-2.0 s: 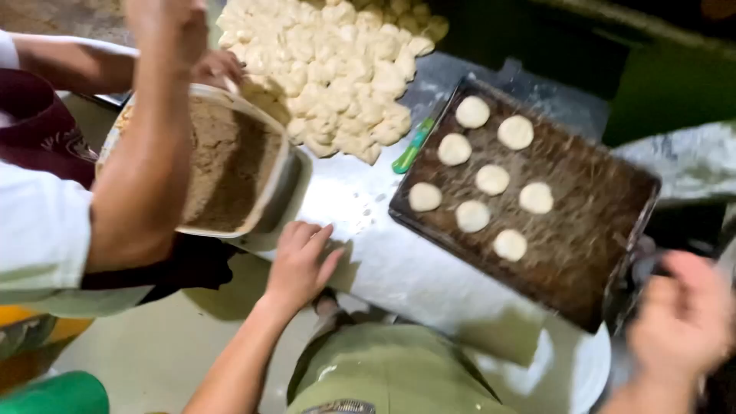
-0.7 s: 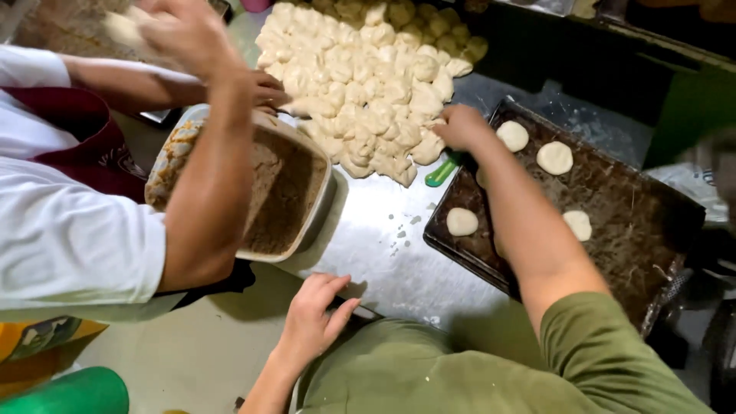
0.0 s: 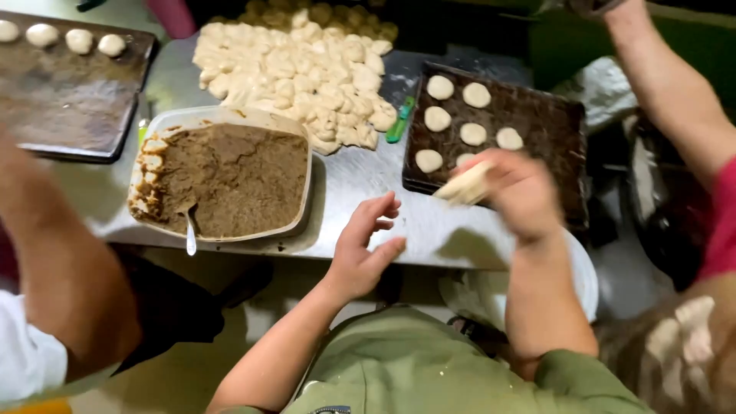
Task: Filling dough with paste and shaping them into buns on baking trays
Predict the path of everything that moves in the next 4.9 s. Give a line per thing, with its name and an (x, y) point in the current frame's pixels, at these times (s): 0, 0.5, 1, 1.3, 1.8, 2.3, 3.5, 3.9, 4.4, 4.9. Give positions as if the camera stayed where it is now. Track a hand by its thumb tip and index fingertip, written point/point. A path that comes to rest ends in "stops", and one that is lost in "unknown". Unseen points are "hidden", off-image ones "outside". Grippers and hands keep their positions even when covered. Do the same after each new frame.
dough piece shaped into a bun: (466, 184) (363, 232) (352, 224) (333, 256) (213, 225) (249, 238) (403, 234) (402, 242) (424, 239) (422, 236)
left hand: (404, 238)/(391, 195) (349, 214)/(359, 221) (307, 212)/(332, 222) (367, 259)/(318, 237) (241, 308)/(208, 291) (245, 260)/(227, 228) (388, 240)/(391, 229) (395, 242)/(392, 236) (420, 246)/(419, 242) (416, 248)/(409, 230)
right hand: (468, 177)/(462, 166) (367, 230)/(366, 226) (358, 214)/(354, 213) (336, 256)/(335, 255) (223, 224)/(227, 227) (263, 226)/(250, 229) (408, 246)/(401, 225) (414, 249)/(403, 231) (425, 237)/(422, 234) (432, 244)/(426, 229)

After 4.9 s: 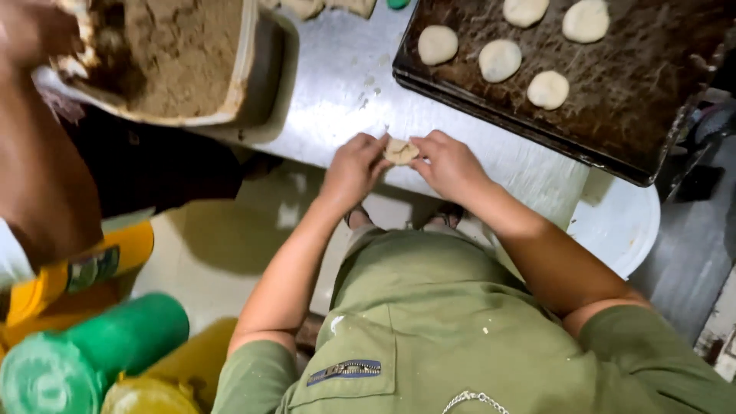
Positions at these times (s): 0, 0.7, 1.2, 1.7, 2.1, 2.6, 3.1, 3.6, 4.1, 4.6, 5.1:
dough piece shaped into a bun: (400, 151) (399, 147) (405, 149) outside stops
dough piece shaped into a bun: hidden hidden outside outside outside outside hidden (294, 142) (214, 104) (262, 119) (161, 64)
left hand: (391, 163)/(388, 139) (385, 170)/(388, 151) (361, 152)/(356, 140) (393, 133)/(385, 115) outside outside (375, 302)/(326, 288) (313, 141)/(296, 130) (249, 87)/(244, 84) (297, 140)/(296, 91) (242, 187)/(173, 155)
right hand: (412, 162)/(412, 142) (387, 175)/(396, 145) (414, 153)/(414, 139) (569, 21)/(575, 22) (536, 119)/(539, 118) (502, 93)/(499, 63) (360, 121)/(385, 45) (341, 142)/(332, 115) (277, 110)/(273, 97) (325, 114)/(314, 108) (234, 72)/(228, 65)

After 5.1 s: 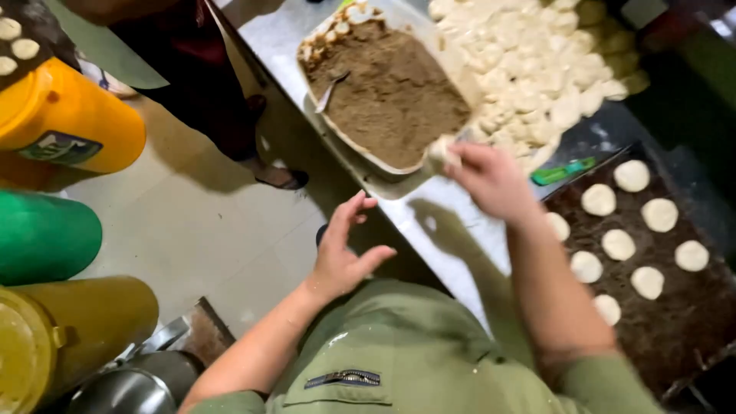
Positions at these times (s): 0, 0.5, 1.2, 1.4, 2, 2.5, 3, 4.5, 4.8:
dough piece shaped into a bun: (443, 153) (359, 141) (463, 179) (482, 216) (475, 255) (454, 249) (451, 249) outside (711, 285)
left hand: (393, 252)/(361, 192) (302, 181)/(299, 152) (454, 174)/(457, 158) (473, 205)/(478, 190) (479, 265)/(493, 247) (447, 250)/(454, 227) (448, 245)/(447, 241) (486, 246)/(500, 225) (487, 251)/(493, 228)
right hand: (445, 170)/(443, 161) (359, 140)/(366, 150) (469, 190)/(463, 159) (471, 258)/(512, 190) (487, 258)/(491, 248) (452, 264)/(489, 251) (455, 252)/(460, 247) outside (718, 266)/(716, 259)

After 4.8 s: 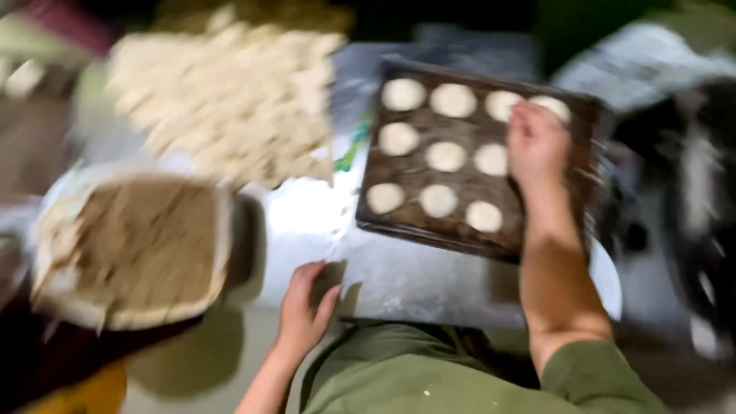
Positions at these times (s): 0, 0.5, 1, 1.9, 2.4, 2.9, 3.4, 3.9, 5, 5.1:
dough piece shaped into a bun: hidden (314, 81) (344, 74) (328, 258) (229, 359) (227, 357) (277, 387) (312, 344) (308, 324) (298, 345)
small dough piece: hidden hidden hidden (368, 293) (333, 272) (301, 253) stops
left hand: (336, 288)/(324, 265) (299, 345)/(290, 326) (205, 389)/(211, 377) (345, 322)/(342, 316) (211, 360)/(216, 351) (218, 376)/(215, 362) (271, 400)/(268, 381) (303, 347)/(300, 334) (269, 356)/(262, 329) (287, 386)/(264, 347)
right hand: (518, 115)/(512, 110) (307, 94)/(328, 94) (360, 69)/(355, 51) (364, 258)/(366, 244) (304, 287)/(303, 273) (264, 369)/(259, 351) (283, 356)/(294, 336) (317, 342)/(310, 330) (312, 317)/(315, 316) (308, 320)/(313, 319)

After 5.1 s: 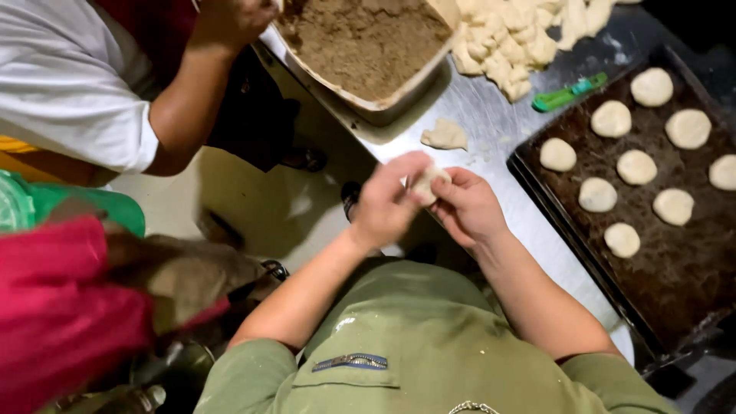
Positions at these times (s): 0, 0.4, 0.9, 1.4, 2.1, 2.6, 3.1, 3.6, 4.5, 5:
dough piece shaped into a bun: (428, 184) (415, 73) (384, 94) (392, 89) (471, 226) (479, 234) (473, 215) (478, 223) (474, 213) (706, 244)
small dough piece: (444, 136) (444, 136) (444, 136) (444, 136) (444, 136) (444, 136) (444, 136) (444, 136) (455, 141) (472, 158)
left hand: (422, 196)/(419, 157) (359, 163)/(351, 115) (294, 116)/(296, 98) (334, 70)/(347, 44) (464, 233)/(473, 210) (477, 230)/(482, 219) (473, 219)/(478, 211) (469, 216)/(484, 207) (449, 143)/(458, 127) (482, 164)/(479, 150)
right hand: (436, 178)/(438, 182) (404, 89)/(402, 84) (357, 79)/(376, 87) (371, 63)/(352, 57) (489, 223)/(490, 214) (493, 238)/(493, 223) (482, 216)/(482, 214) (477, 224)/(493, 216) (486, 218)/(497, 218) (665, 243)/(667, 246)

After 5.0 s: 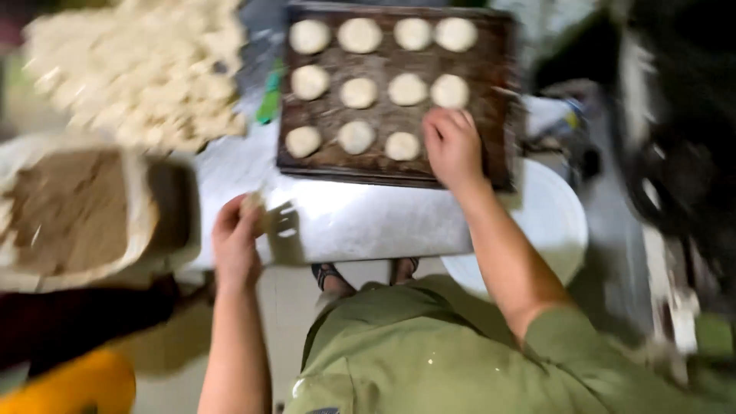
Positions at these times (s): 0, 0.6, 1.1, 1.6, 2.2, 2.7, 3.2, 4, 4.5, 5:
small dough piece: (252, 207) (294, 211) (209, 270) (68, 250) (97, 261) (185, 234) (299, 228) (289, 235) (307, 226) (300, 225)
left hand: (255, 208)/(247, 199) (280, 217)/(285, 213) (160, 286)/(175, 268) (80, 349)/(58, 310) (44, 349)/(34, 316) (167, 244)/(163, 222) (289, 236)/(281, 222) (287, 242)/(289, 230) (289, 238)/(287, 221) (289, 248)/(291, 228)
right hand: (417, 128)/(420, 129) (295, 220)/(288, 197) (209, 248)/(204, 249) (63, 260)/(66, 259) (78, 261)/(91, 267) (186, 234)/(165, 218) (304, 226)/(292, 212) (291, 239)/(289, 230) (314, 238)/(323, 217) (300, 249)/(301, 226)

